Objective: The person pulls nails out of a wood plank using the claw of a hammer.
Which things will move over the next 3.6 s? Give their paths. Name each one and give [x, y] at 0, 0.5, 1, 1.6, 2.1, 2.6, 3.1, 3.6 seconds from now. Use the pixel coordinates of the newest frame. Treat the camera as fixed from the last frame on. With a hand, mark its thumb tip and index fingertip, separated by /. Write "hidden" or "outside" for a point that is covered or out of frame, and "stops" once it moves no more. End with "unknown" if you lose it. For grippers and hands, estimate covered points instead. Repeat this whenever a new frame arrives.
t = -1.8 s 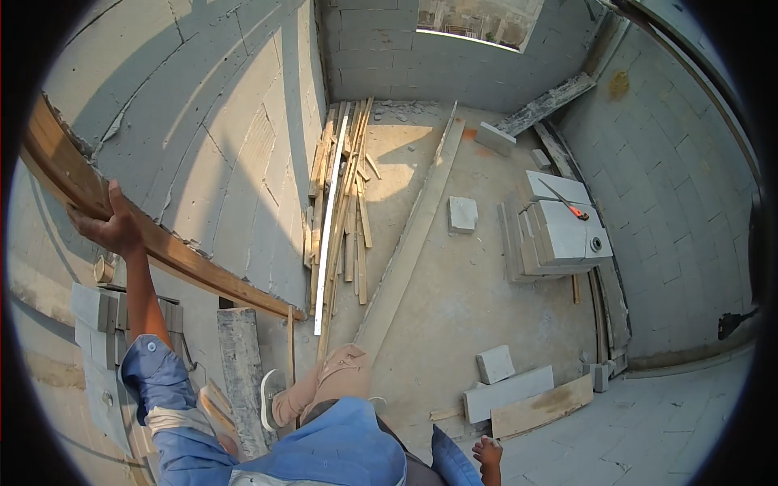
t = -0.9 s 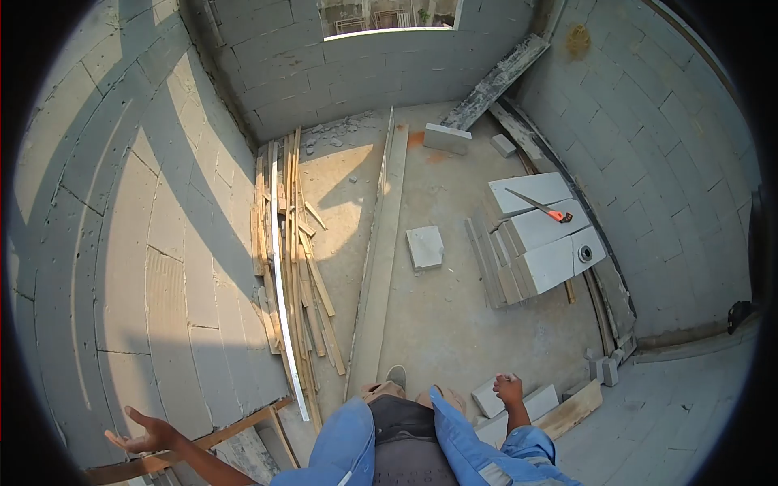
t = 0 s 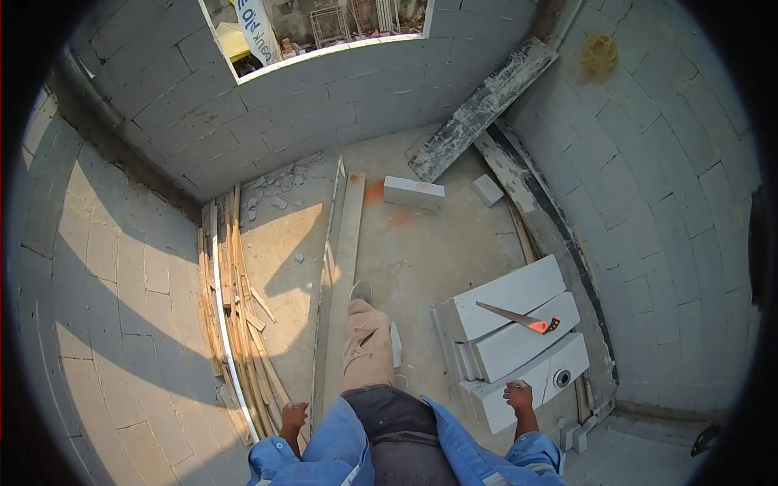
wide dark cement-stained plank: [483, 111] [483, 111] [483, 111] [483, 111] [483, 111] [483, 111] [483, 111] [509, 92]
left hand: [307, 403]/[304, 406] [312, 220]/[307, 224] [315, 226]/[308, 234] [346, 147]/[341, 156] [332, 133]/[328, 141] [354, 119]/[351, 125] [407, 127]/[400, 134] [415, 123]/[405, 131]
right hand: [506, 382]/[505, 384] [463, 305]/[460, 307] [461, 224]/[458, 228] [463, 151]/[462, 156] [450, 155]/[448, 159] [479, 139]/[477, 141] [530, 87]/[534, 100] [528, 74]/[530, 82]

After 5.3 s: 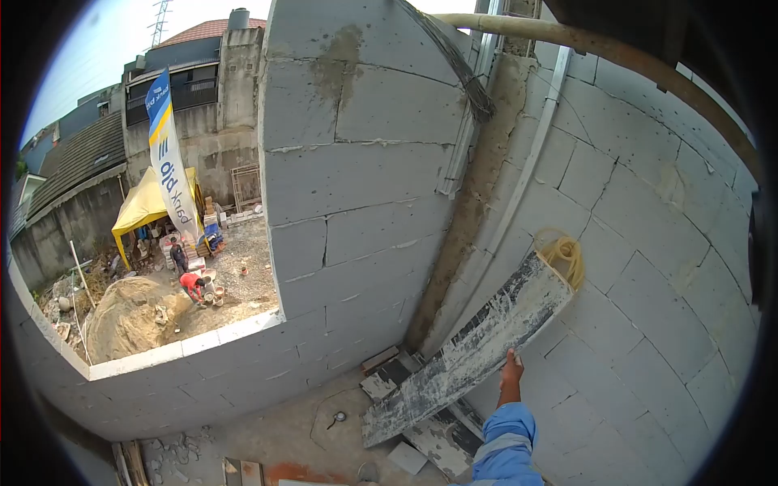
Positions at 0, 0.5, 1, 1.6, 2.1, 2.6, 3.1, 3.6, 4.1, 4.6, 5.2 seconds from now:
wide dark cement-stained plank: hidden [471, 346] [466, 367] [466, 367] [466, 367] [466, 367] [466, 367] [466, 367] hidden hidden hidden
tape measure: [339, 417] [339, 417] [339, 417] [339, 417] [328, 419] [314, 460] outside [310, 467] [327, 476] outside outside

